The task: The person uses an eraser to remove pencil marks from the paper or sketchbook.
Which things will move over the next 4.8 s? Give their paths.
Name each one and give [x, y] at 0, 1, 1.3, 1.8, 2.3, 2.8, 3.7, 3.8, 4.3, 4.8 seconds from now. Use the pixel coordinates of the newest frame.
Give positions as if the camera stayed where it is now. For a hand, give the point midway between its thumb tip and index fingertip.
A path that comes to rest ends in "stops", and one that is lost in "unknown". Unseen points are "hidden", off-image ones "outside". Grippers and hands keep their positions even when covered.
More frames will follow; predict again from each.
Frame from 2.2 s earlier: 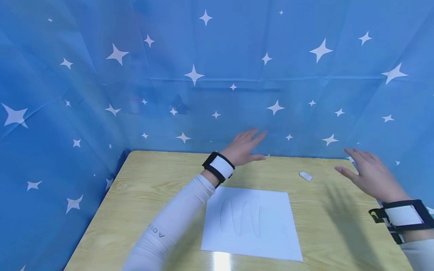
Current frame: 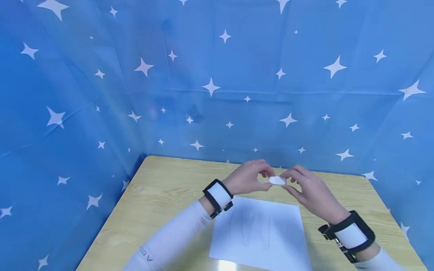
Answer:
small white eraser: [277, 181] [253, 193] [251, 193] [229, 202] [242, 205] [256, 206] [261, 209] [260, 208] [238, 203] [255, 203]
left hand: [272, 182] [226, 213] [223, 225] [223, 220] stops
right hand: [281, 183] [246, 193] [244, 194] [228, 202] [240, 204] [252, 206] [259, 208] [257, 207] [236, 202] [251, 204]

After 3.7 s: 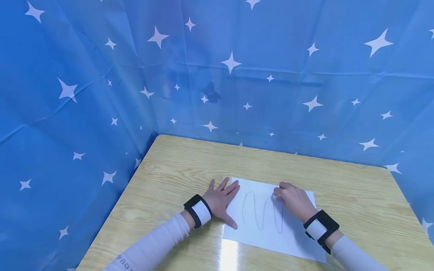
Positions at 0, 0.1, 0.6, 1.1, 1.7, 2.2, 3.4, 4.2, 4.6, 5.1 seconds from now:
small white eraser: [275, 196] [274, 196] [251, 190] [269, 191] hidden hidden hidden hidden hidden hidden
right hand: [273, 196] [271, 195] [250, 189] [265, 191] [268, 193] [247, 188] [256, 189] [250, 188] [275, 194] [254, 189]

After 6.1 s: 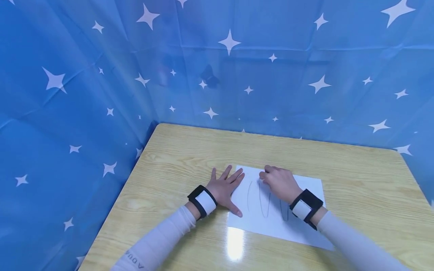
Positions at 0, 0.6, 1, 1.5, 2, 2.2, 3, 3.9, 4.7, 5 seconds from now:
small white eraser: hidden [251, 181] [265, 185] [262, 184] [259, 183] hidden hidden [265, 185] hidden hidden
right hand: [260, 178] [252, 179] [263, 182] [276, 185] [258, 181] [274, 184] [268, 182] [264, 183] [245, 181] [269, 186]

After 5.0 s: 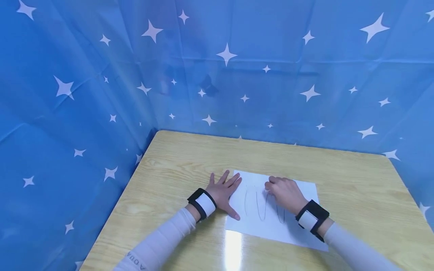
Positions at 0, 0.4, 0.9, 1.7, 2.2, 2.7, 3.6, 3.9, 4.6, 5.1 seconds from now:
right hand: [266, 189] [271, 189] [259, 187] [244, 181] [286, 190] [250, 181] [242, 187] [275, 195] [243, 186] [284, 196]

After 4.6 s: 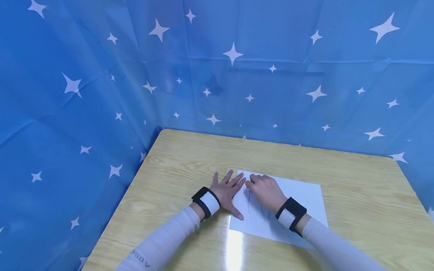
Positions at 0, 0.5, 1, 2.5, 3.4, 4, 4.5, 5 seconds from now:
small white eraser: hidden [290, 198] hidden hidden hidden [249, 190] hidden hidden
right hand: [247, 186] [288, 197] [252, 187] [268, 194] [269, 193] [250, 191] [285, 201] [246, 190]

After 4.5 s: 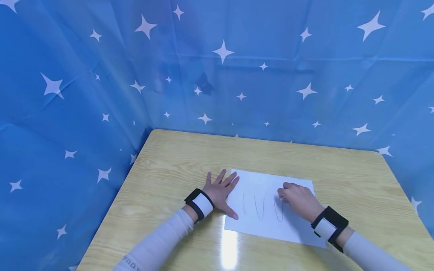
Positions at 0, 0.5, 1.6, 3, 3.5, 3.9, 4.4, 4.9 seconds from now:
right hand: [277, 198] [239, 189] [255, 195] [263, 196] [265, 197] [264, 196] [267, 197] [245, 193]

